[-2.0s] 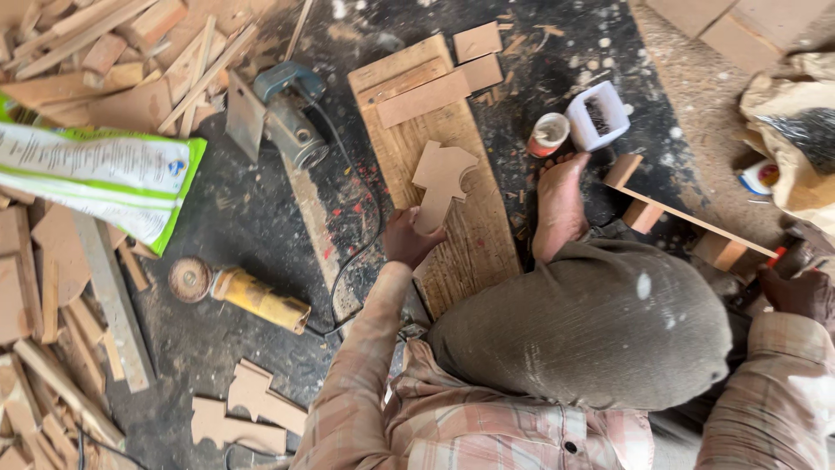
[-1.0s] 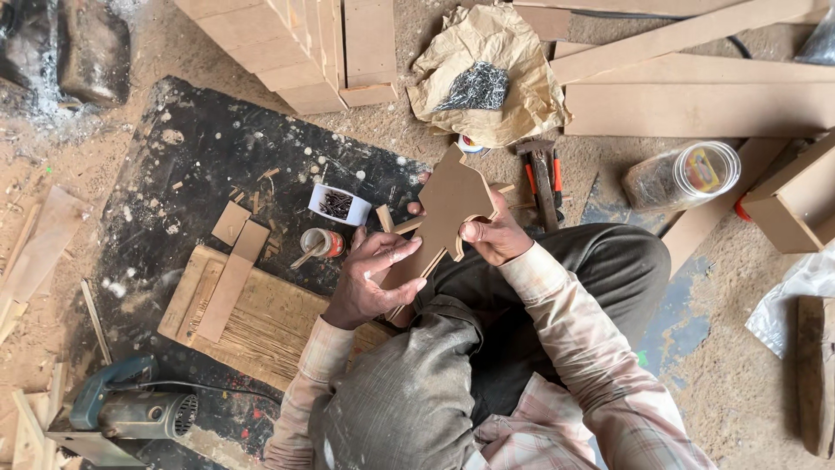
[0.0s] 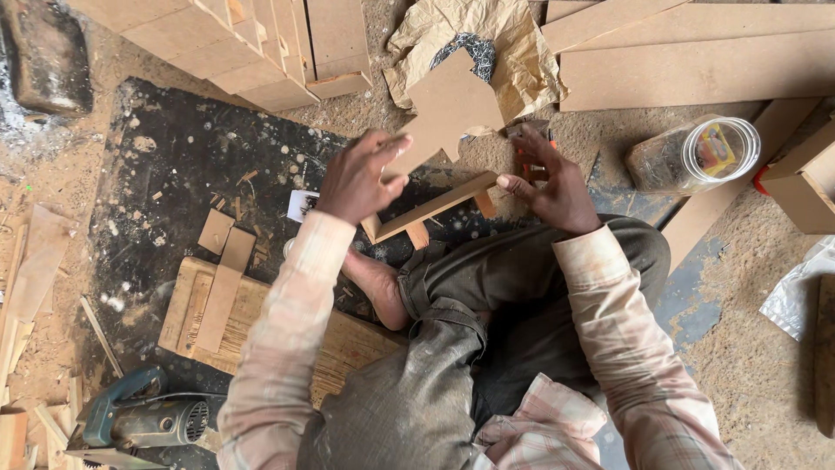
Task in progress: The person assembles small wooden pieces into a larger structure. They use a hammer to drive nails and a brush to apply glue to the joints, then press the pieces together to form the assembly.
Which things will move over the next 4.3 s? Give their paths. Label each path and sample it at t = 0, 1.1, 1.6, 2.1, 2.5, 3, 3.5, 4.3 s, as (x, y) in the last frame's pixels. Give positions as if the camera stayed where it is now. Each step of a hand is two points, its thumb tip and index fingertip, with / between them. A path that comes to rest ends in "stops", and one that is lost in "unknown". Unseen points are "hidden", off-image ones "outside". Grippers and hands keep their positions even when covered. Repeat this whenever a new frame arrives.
truck-shaped MDF side panel: (438, 115) (439, 133) (430, 122) (413, 97) (411, 100) (392, 99) (419, 124) (450, 168)
truck-shaped MDF side panel: (440, 119) (441, 144) stops
left hand: (402, 181)/(409, 144) (418, 172)/(424, 134) (411, 157)/(413, 123) (384, 138)/(396, 122) (394, 145)/(390, 107) (387, 136)/(375, 100) (388, 169)/(390, 143) (417, 211)/(423, 185)
right hand: (500, 187)/(520, 131) (481, 197)/(483, 178) (484, 196)/(484, 178) (478, 193)/(489, 172) (479, 192)/(489, 173) (479, 192)/(489, 172) (477, 193)/(487, 170) (487, 191)/(485, 158)

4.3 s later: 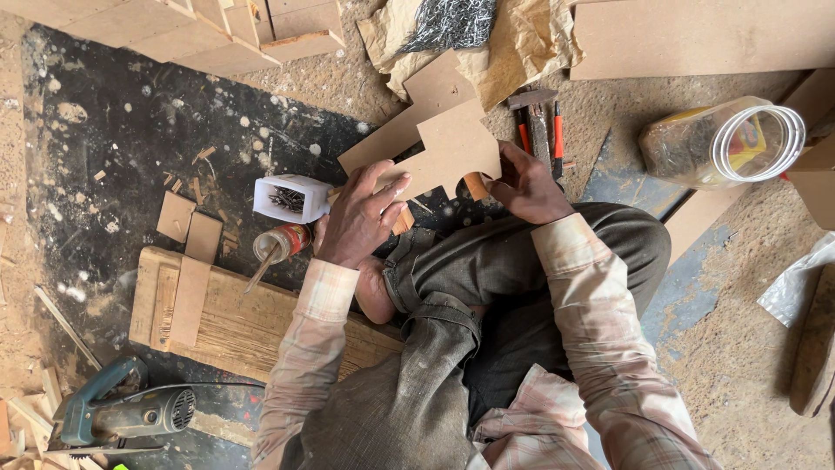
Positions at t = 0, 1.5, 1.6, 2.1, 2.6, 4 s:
truck-shaped MDF side panel: (441, 157) (431, 160) (432, 159) (428, 159) (428, 159) (427, 125)
left hand: (403, 206)/(409, 178) (361, 227)/(341, 183) (358, 228)/(342, 184) (357, 227)/(342, 184) (356, 225)/(340, 183) (357, 179)/(339, 139)
right hand: (483, 185)/(482, 145) (482, 152)/(487, 156) (482, 152)/(486, 156) (482, 151)/(484, 155) (482, 153)/(487, 160) (493, 151)/(480, 151)

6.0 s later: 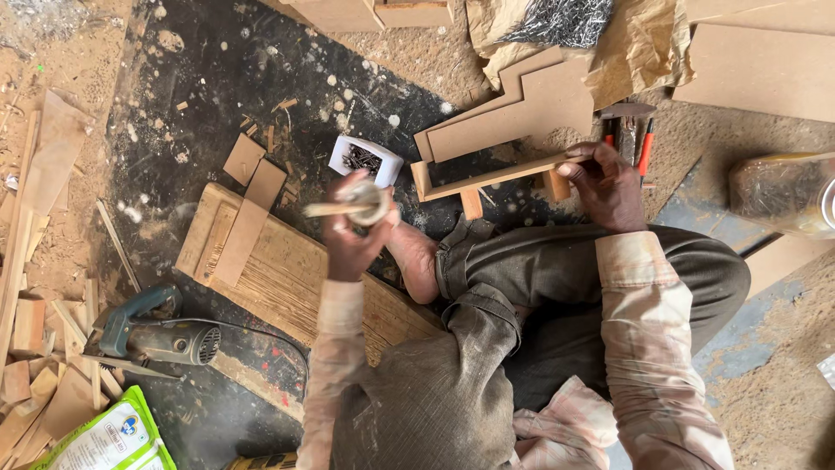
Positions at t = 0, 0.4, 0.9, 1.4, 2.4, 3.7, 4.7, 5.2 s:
L-shaped wooden base with blocks: (493, 178) (512, 170) (531, 161) (531, 161) (531, 161) (531, 161) (490, 175) (485, 178)
small glue jar with orange label: (364, 205) (449, 183) (466, 180) (466, 184) (468, 182) (383, 102) (394, 90) (394, 90)
thin wooden glue applicator stick: (335, 209) (444, 186) (495, 190) (505, 182) (541, 190) (544, 168) (535, 164) (489, 172)
left hand: (390, 209)/(363, 175) (471, 197)/(442, 146) (491, 195)/(459, 150) (485, 191)/(460, 153) (490, 193)/(463, 153) (424, 109)/(373, 78) (444, 204)/(414, 143) (448, 189)/(426, 140)
right hand: (561, 167)/(573, 151) (563, 171)/(585, 139) (519, 207)/(526, 171) (493, 211)/(491, 188) (515, 197)/(521, 189) (583, 167)/(570, 164) (578, 165)/(574, 163) (538, 172)/(540, 162)

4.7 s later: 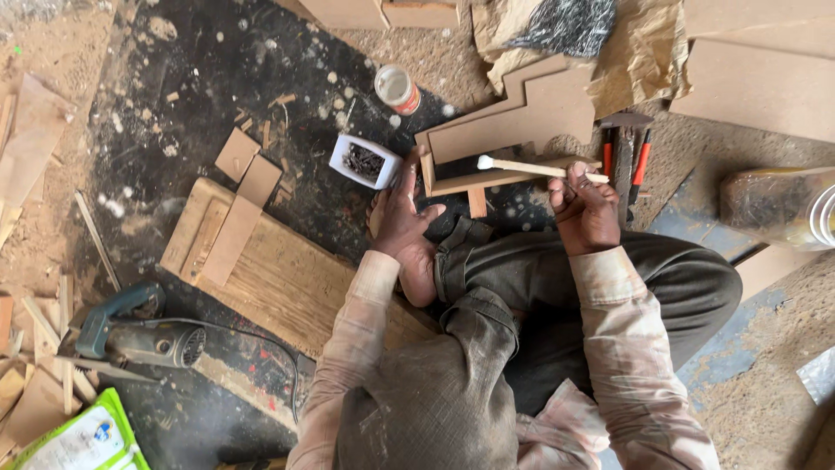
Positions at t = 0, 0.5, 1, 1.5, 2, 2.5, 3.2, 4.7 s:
L-shaped wooden base with blocks: (498, 179) (494, 182) (481, 183) (481, 182) (484, 181) (486, 181) (494, 179) (505, 178)
thin wooden glue applicator stick: (541, 170) (510, 172) (491, 170) (494, 176) (495, 190) (508, 198) (539, 201) (571, 211)
left hand: (445, 207)/(418, 144) (450, 192)/(430, 142) (449, 192)/(429, 143) (449, 192)/(429, 142) (449, 191)/(430, 142) (451, 190)/(430, 144) (449, 192)/(431, 145) (447, 196)/(431, 149)
right hand: (580, 172)/(575, 170) (542, 177)/(544, 167) (516, 174)/(521, 165) (518, 180)/(523, 171) (517, 194)/(521, 184) (531, 205)/(537, 194) (562, 211)/(571, 201) (593, 233)/(597, 221)

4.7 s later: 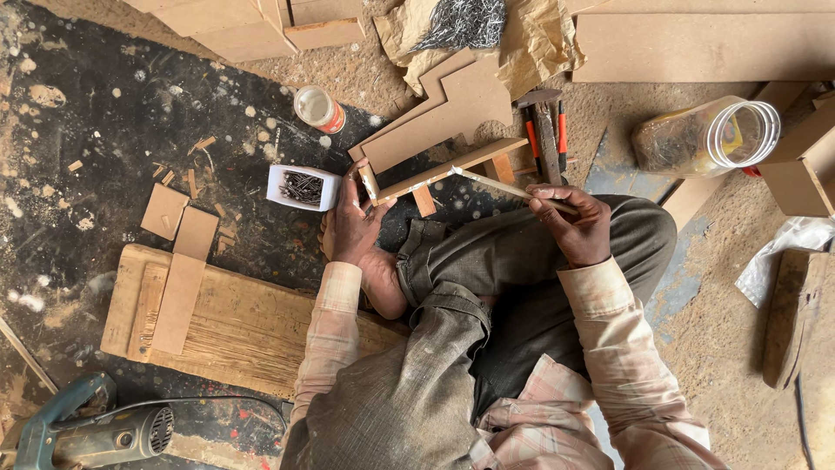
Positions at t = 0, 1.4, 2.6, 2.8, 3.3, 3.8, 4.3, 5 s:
L-shaped wooden base with blocks: (444, 171) (442, 172) (443, 172) (443, 171) (424, 179) (424, 180) (455, 165) (460, 162)
thin wooden glue applicator stick: (511, 189) (527, 188) (549, 172) (548, 168) (358, 105) (335, 99) stops
right hand: (536, 204)/(537, 193) (549, 215)/(550, 205) (567, 209)/(571, 195) (567, 207)/(574, 193) (401, 122)/(389, 110) (367, 123)/(339, 95) (398, 186)/(361, 176) (404, 180)/(353, 163)

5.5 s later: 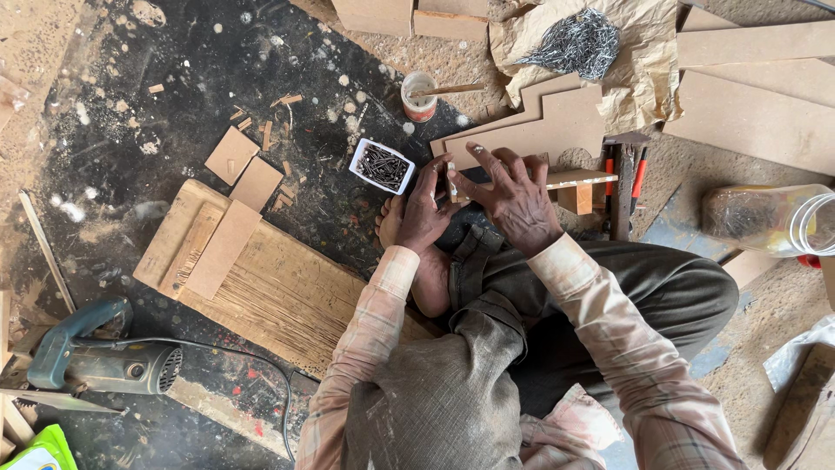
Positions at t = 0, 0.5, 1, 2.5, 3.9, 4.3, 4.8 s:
L-shaped wooden base with blocks: (545, 181) (522, 186) stops
right hand: (483, 191)/(451, 173) (532, 225)/(511, 196) (563, 227)/(606, 180) (567, 225)/(627, 179) (533, 236)/(586, 187) (547, 221)/(610, 174) (548, 225)/(609, 177)

